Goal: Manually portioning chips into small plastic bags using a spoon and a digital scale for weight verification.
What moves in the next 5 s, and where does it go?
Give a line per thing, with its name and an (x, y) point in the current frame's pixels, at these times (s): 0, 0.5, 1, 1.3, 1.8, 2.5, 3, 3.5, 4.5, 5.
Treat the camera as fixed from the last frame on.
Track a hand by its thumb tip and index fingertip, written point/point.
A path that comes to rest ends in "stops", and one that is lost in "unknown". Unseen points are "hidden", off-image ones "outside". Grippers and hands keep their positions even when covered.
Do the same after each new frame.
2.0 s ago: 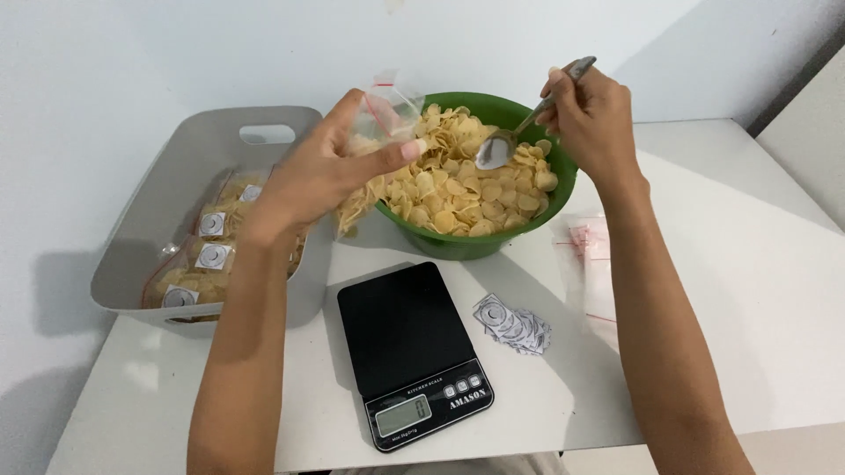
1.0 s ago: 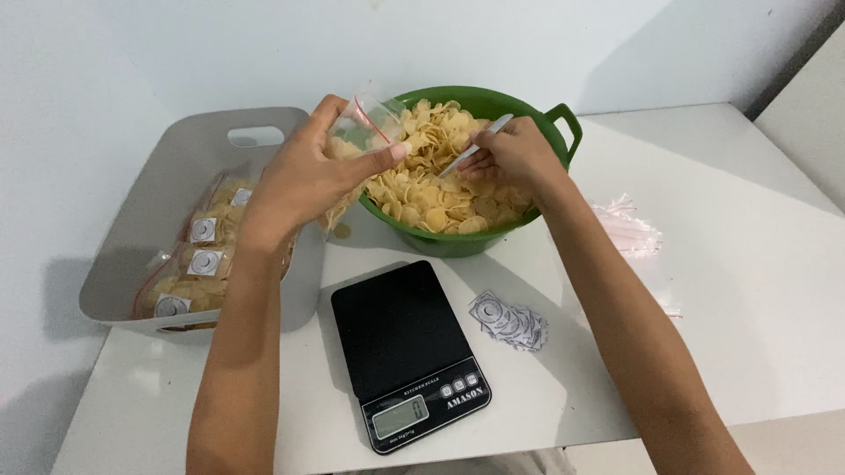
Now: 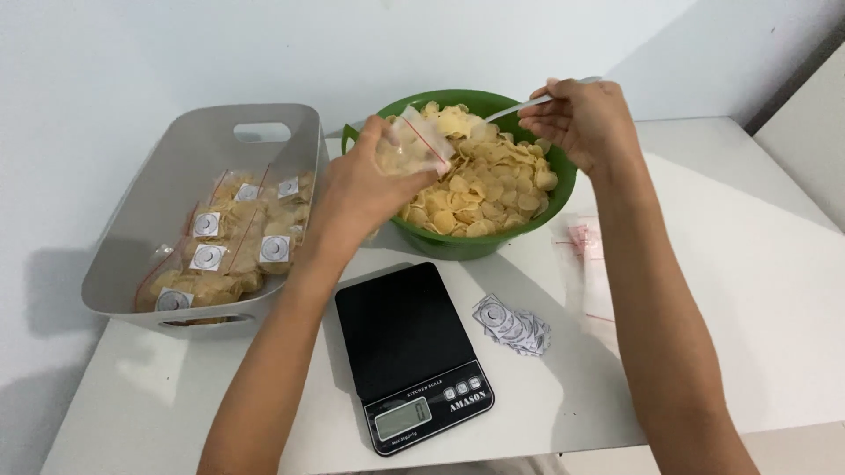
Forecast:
metal spoon: (520, 107) (485, 68) (518, 33) (501, 116) (502, 126) (500, 143) (526, 98) (496, 52) (496, 201) (496, 201)
small zip bag of chips: (403, 156) (412, 151) (391, 144) (369, 145) (368, 140) (379, 147) (404, 150) (408, 149) (400, 173) (375, 285)
left hand: (446, 171)/(396, 146) (445, 171)/(402, 147) (423, 156)/(386, 135) (409, 142)/(369, 125) (406, 135)/(361, 124) (416, 151)/(372, 124) (435, 166)/(393, 144) (439, 161)/(394, 143) (425, 208)/(355, 131) (366, 298)/(348, 257)
right hand: (549, 82)/(533, 99) (499, 21)/(488, 60) outside/(553, 10) (518, 81)/(509, 98) (524, 88)/(512, 117) (520, 117)/(508, 134) (559, 68)/(544, 83) (528, 0)/(507, 39) (486, 224)/(494, 167) (412, 321)/(403, 279)

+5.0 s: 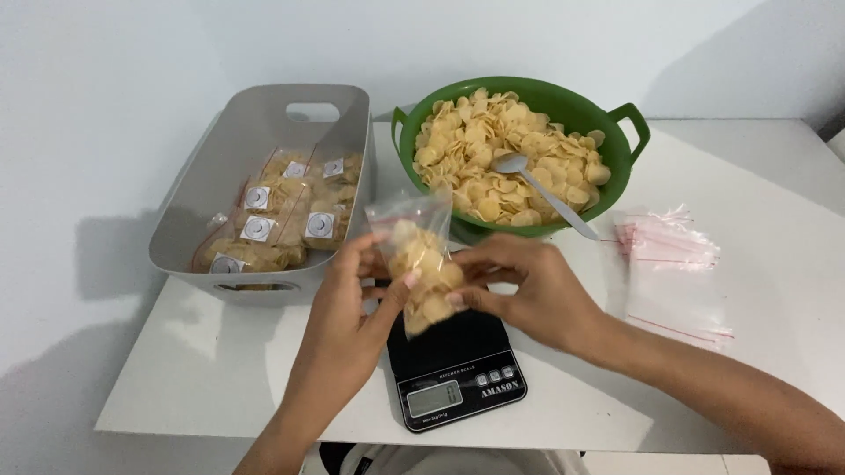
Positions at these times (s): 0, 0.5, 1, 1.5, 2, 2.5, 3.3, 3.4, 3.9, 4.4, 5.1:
metal spoon: (545, 194) (545, 194) (545, 194) (545, 194) (545, 194) (545, 194) (545, 194) (545, 194) hidden hidden (534, 148)
small zip bag of chips: (420, 264) (438, 310) (437, 309) (437, 309) (437, 309) (437, 309) (435, 307) (425, 289) (455, 199) (428, 170) (401, 180)
left hand: (412, 276)/(394, 236) (426, 297)/(407, 273) (402, 281)/(381, 263) (376, 285)/(383, 280) (375, 282)/(381, 279) (388, 264)/(386, 253) (407, 251)/(417, 252) (405, 254)/(418, 251) (454, 227)/(353, 133) (460, 208)/(401, 129) (440, 220)/(398, 148)
right hand: (453, 303)/(446, 262) (456, 330)/(454, 304) (490, 299)/(497, 300) (529, 282)/(525, 296) (519, 279)/(512, 289) (475, 260)/(461, 246) (433, 239)/(426, 267) (445, 241)/(438, 270) (453, 157)/(457, 159) (502, 145)/(516, 136) (548, 152)/(542, 144)

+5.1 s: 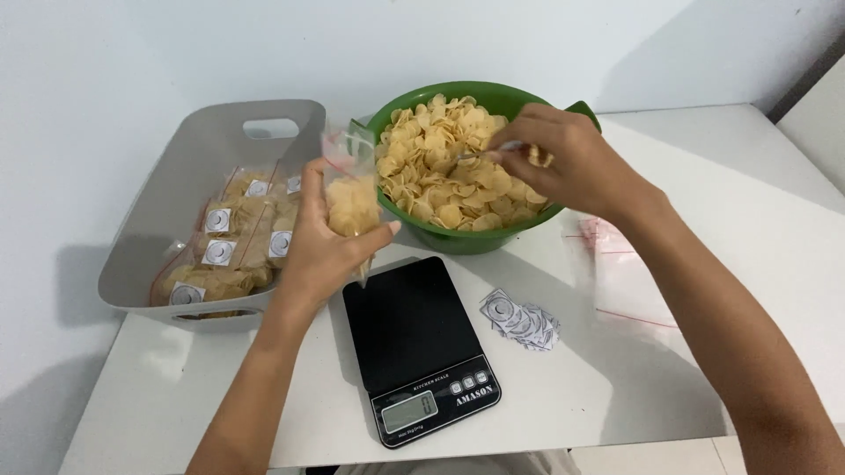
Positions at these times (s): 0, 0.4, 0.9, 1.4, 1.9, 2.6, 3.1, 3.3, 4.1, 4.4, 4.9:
metal spoon: (486, 154) (500, 79) (489, 121) (487, 142) (504, 136) (516, 85) (457, 113) (490, 84) (491, 190) stops
small zip bag of chips: (351, 198) (364, 206) (365, 213) (371, 210) (375, 209) (394, 207) (394, 204) (381, 210) (369, 256) (391, 267) (403, 298)
left hand: (395, 235)/(349, 166) (407, 211)/(367, 175) (404, 217)/(371, 183) (421, 217)/(368, 173) (426, 216)/(364, 174) (432, 220)/(374, 181) (433, 217)/(373, 179) (418, 217)/(356, 183) (397, 284)/(319, 234) (417, 295)/(364, 251) (397, 310)/(378, 278)
right hand: (498, 158)/(491, 151) (529, 52)/(522, 59) (514, 74)/(511, 98) (513, 110)/(504, 121) (545, 101)/(532, 116) (563, 31)/(552, 62) (477, 34)/(476, 83) (537, 33)/(523, 68) (518, 227)/(510, 205) (435, 324)/(428, 260) (431, 334)/(420, 282)

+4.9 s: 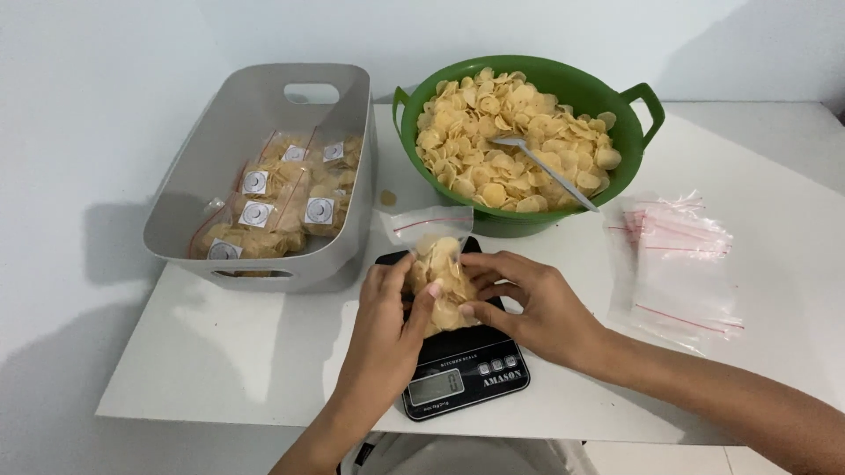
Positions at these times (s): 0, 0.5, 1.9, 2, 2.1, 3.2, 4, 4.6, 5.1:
metal spoon: (544, 168) (544, 168) (544, 168) (544, 168) (544, 168) (544, 168) (543, 157) (627, 41) (560, 81)
small zip bag of chips: (440, 273) (442, 296) (446, 299) (446, 296) (446, 298) (514, 89) (480, 125) (473, 134) (466, 136)
left hand: (433, 285)/(413, 252) (437, 297)/(421, 271) (423, 241)/(417, 229) (430, 232)/(422, 225) (428, 238)/(419, 237) (540, 152)/(446, 4) (509, 171)/(461, 109) (476, 160)/(442, 151) (468, 149)/(442, 150)
right hand: (466, 313)/(457, 259) (465, 321)/(455, 275) (520, 268)/(509, 259) (518, 271)/(508, 261) (520, 280)/(507, 268) (529, 95)/(576, 12) (558, 180)/(563, 175) (689, 14)/(680, 24) (612, 57)/(607, 65)

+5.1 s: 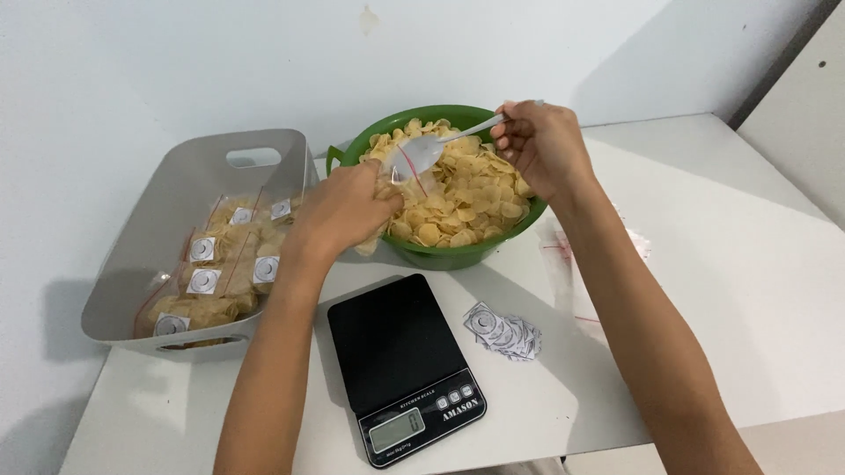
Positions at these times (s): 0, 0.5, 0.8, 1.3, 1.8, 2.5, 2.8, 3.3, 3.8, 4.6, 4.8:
metal spoon: (467, 132) (481, 124) (490, 116) (476, 125) (474, 129) (503, 113) (475, 155) (485, 219) (459, 222) stops
small zip bag of chips: (393, 187) (402, 182) (403, 179) (395, 182) (392, 178) (394, 176) (378, 170) (364, 201) (382, 299) (379, 329) (386, 337)
left hand: (397, 199)/(374, 202) (423, 194)/(395, 154) (408, 190)/(391, 156) (401, 194)/(389, 155) (401, 191)/(388, 159) (400, 189)/(380, 151) (404, 179)/(373, 140) (379, 249)/(353, 165) (403, 329)/(370, 248) (367, 330)/(355, 292) (372, 335)/(349, 298)
right hand: (507, 108)/(504, 115) (520, 98)/(516, 109) (538, 87)/(531, 97) (520, 98)/(513, 102) (512, 100)/(508, 113) (538, 83)/(533, 95) (487, 138)/(488, 139) (504, 247)/(524, 227) (415, 261)/(409, 238) (404, 348)/(399, 316) (405, 354)/(401, 320)

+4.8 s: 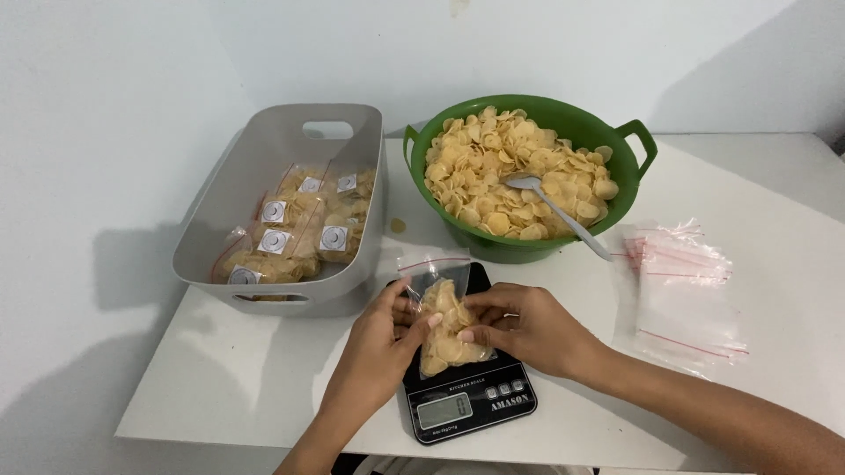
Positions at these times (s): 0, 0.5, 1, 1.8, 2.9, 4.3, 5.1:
metal spoon: (558, 211) (558, 211) (558, 211) (558, 211) (558, 211) (558, 211) (548, 130)
small zip bag of chips: (446, 318) (446, 323) (446, 323) (446, 323) (452, 306) (430, 132) (434, 138)
left hand: (433, 314)/(409, 275) (418, 307)/(387, 278) (379, 302)/(381, 309) (383, 298)/(383, 305) (447, 267)/(462, 267) (450, 178)/(429, 101) (457, 164)/(422, 95)
right hand: (463, 337)/(459, 304) (469, 321)/(470, 292) (505, 290)/(512, 308) (506, 288)/(512, 302) (486, 266)/(464, 228) (588, 260)/(596, 207) (553, 119)/(545, 109)

